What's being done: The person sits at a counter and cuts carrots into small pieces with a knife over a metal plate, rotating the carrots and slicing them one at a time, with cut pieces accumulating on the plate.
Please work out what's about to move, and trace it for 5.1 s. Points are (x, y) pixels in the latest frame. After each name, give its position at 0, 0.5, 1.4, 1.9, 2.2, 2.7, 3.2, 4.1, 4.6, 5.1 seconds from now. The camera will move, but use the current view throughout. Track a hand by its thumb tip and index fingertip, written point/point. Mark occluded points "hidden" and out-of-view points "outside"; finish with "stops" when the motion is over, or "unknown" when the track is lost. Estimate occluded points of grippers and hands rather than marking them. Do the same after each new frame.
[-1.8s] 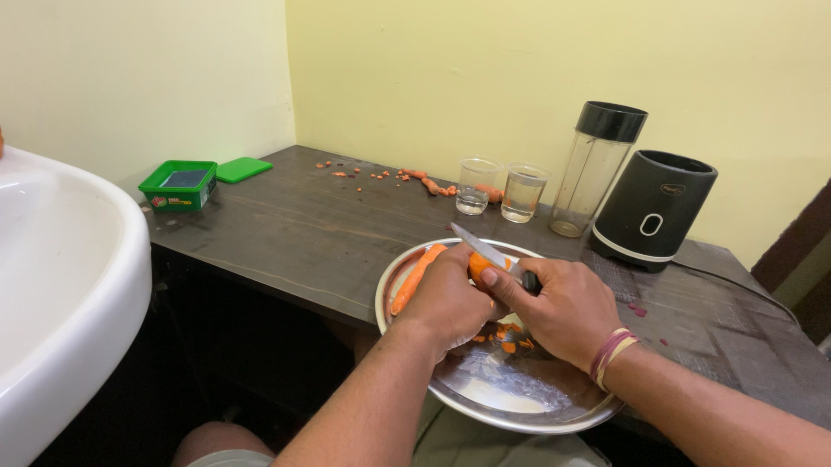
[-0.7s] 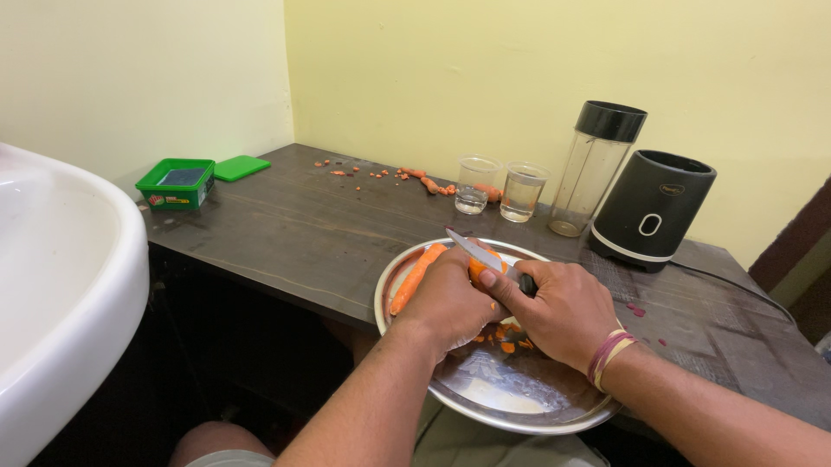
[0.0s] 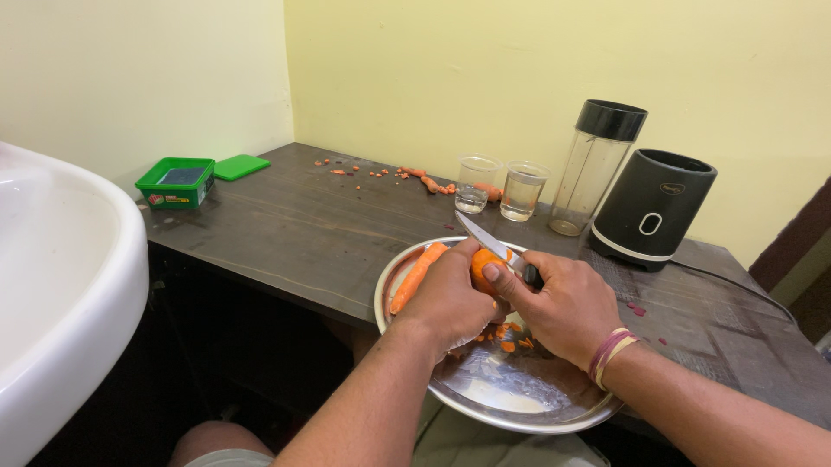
left hand: (503, 310)/(505, 255) (500, 307)/(501, 264) (490, 290)/(486, 245) (496, 300)/(488, 244) (495, 305)/(491, 243) (499, 303)/(491, 247) (495, 300)/(486, 259) (506, 304)/(494, 246) (507, 301)/(492, 258) (507, 305)/(492, 243)

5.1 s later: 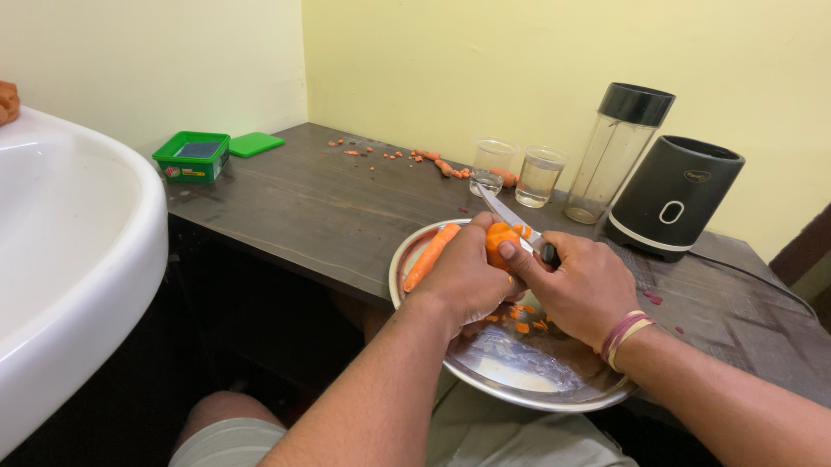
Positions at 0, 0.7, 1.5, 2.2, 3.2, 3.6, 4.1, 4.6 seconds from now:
left hand: (522, 285)/(509, 223) (525, 284)/(521, 235) (522, 285)/(513, 241) (531, 258)/(501, 236) (526, 281)/(505, 235) (521, 287)/(507, 244) (529, 283)/(511, 235) (524, 284)/(511, 228)
right hand: (501, 249)/(535, 274) (502, 251)/(526, 273) (503, 250)/(532, 284) (529, 231)/(523, 262) (505, 248)/(543, 279) (502, 250)/(545, 279) (505, 247)/(542, 272) (497, 251)/(547, 276)

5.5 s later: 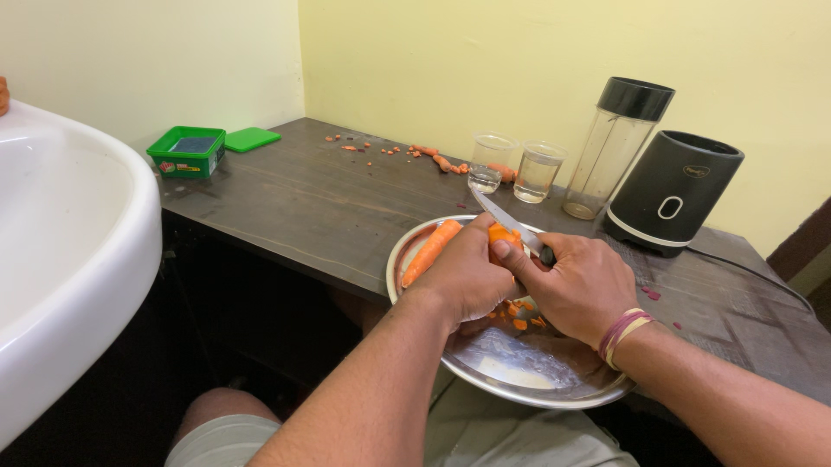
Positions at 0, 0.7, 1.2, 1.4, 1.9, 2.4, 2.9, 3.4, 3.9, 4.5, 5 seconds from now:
black-handled knife: (518, 230) (525, 214) (527, 221) (523, 223) (518, 228) (509, 235) (534, 218) (518, 223) (517, 231) (520, 221) (522, 228)
left hand: (538, 281)/(522, 232) (538, 273)/(506, 234) (525, 273)/(510, 231) (513, 273)/(513, 230) (519, 278)/(514, 228) (522, 285)/(511, 237) (529, 272)/(503, 228) (503, 273)/(502, 215) (526, 277)/(519, 232) (527, 283)/(519, 239) (513, 280)/(514, 239)
right hand: (495, 249)/(526, 270) (547, 210)/(542, 256) (507, 239)/(535, 266) (501, 247)/(540, 277) (498, 250)/(524, 264) (498, 249)/(522, 275) (528, 231)/(533, 252) (497, 249)/(531, 272) (493, 249)/(521, 272) (515, 230)/(522, 257) (495, 254)/(531, 273)

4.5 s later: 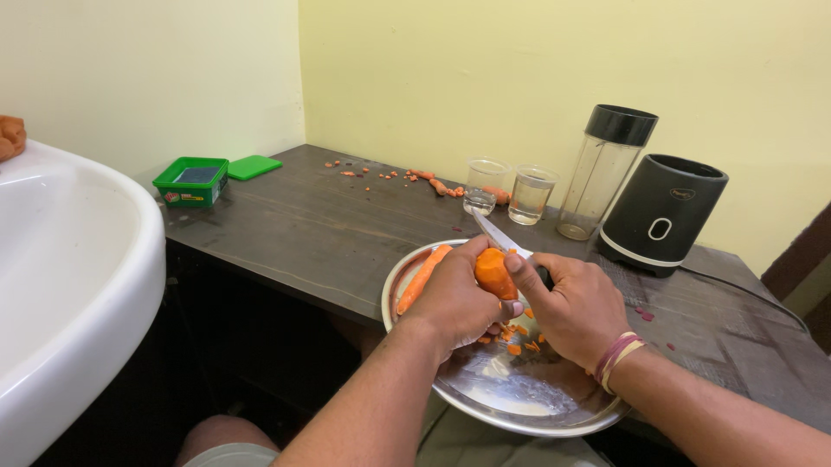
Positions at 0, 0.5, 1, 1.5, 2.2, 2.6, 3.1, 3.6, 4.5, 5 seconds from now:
thick carrot: (493, 272) (489, 267) (488, 272) (489, 276) (493, 270) (487, 269) (488, 268) (488, 265) (480, 256) (484, 255)
left hand: (522, 309)/(512, 265) (508, 306)/(508, 265) (513, 308)/(510, 266) (517, 314)/(510, 270) (529, 299)/(509, 260) (522, 300)/(515, 272) (519, 302)/(515, 275) (513, 293)/(516, 267) (503, 282)/(481, 228) (498, 284)/(492, 229)
right hand: (508, 257)/(517, 282) (490, 281)/(526, 298) (494, 271)/(514, 297) (498, 271)/(515, 302) (524, 251)/(527, 294) (496, 277)/(522, 299) (496, 273)/(524, 295) (497, 272)/(522, 291) (493, 283)/(530, 297) (490, 283)/(520, 289)

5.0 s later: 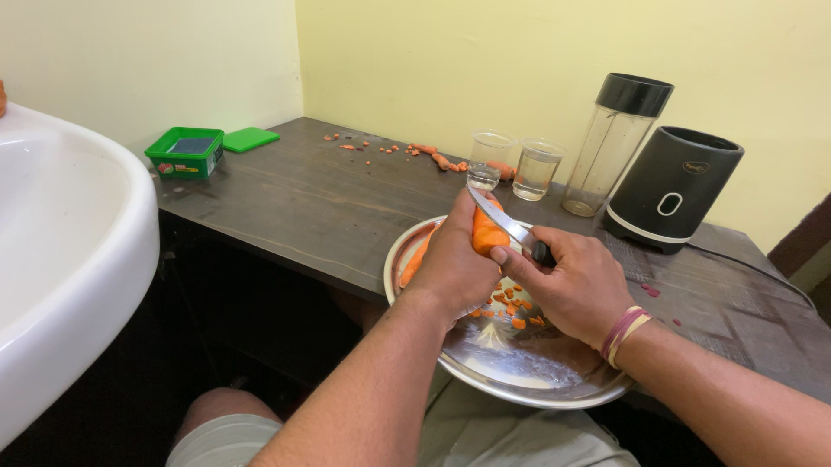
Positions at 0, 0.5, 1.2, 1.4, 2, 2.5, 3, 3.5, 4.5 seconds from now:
left hand: (502, 256)/(497, 199) (497, 264)/(499, 204) (502, 271)/(500, 204) (513, 247)/(491, 206) (504, 252)/(492, 197) (495, 252)/(489, 196) (493, 264)/(498, 208) (511, 266)/(500, 212) (506, 257)/(491, 216)
right hand: (494, 255)/(524, 262) (494, 256)/(526, 271) (496, 257)/(517, 274) (509, 245)/(521, 263) (503, 249)/(527, 266) (494, 254)/(524, 263) (493, 256)/(533, 280) (493, 256)/(527, 282) (493, 255)/(535, 273)

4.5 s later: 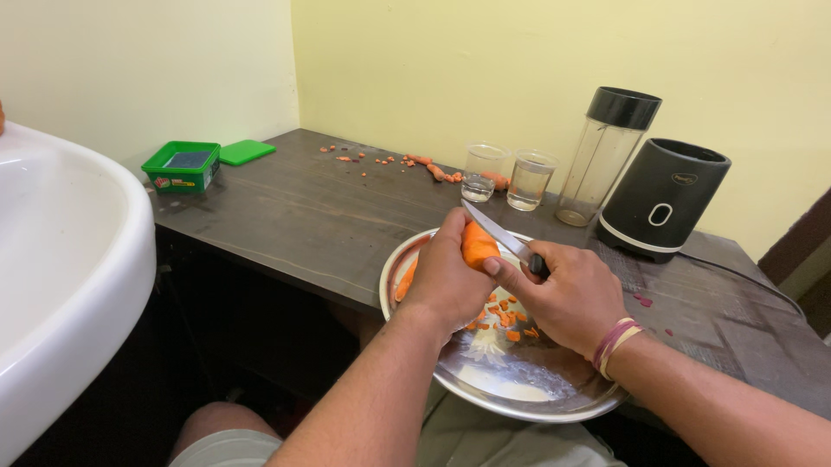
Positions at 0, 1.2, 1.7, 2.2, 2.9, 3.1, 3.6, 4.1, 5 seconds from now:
black-handled knife: (510, 243) (498, 261) (504, 244) (509, 246) (505, 250) (503, 253) (502, 257) (499, 256) (496, 264)
left hand: (500, 269)/(484, 229) (484, 277)/(496, 226) (488, 279)/(483, 225) (496, 270)/(474, 230) (513, 278)/(478, 219) (513, 286)/(491, 228) (516, 296)/(507, 236) (516, 290)/(499, 234) (515, 294)/(500, 234)
right hand: (487, 267)/(529, 285) (484, 273)/(530, 306) (518, 238)/(531, 290) (486, 270)/(528, 293) (487, 271)/(527, 293) (485, 274)/(531, 301) (483, 278)/(525, 305) (487, 269)/(516, 299) (482, 274)/(515, 307)

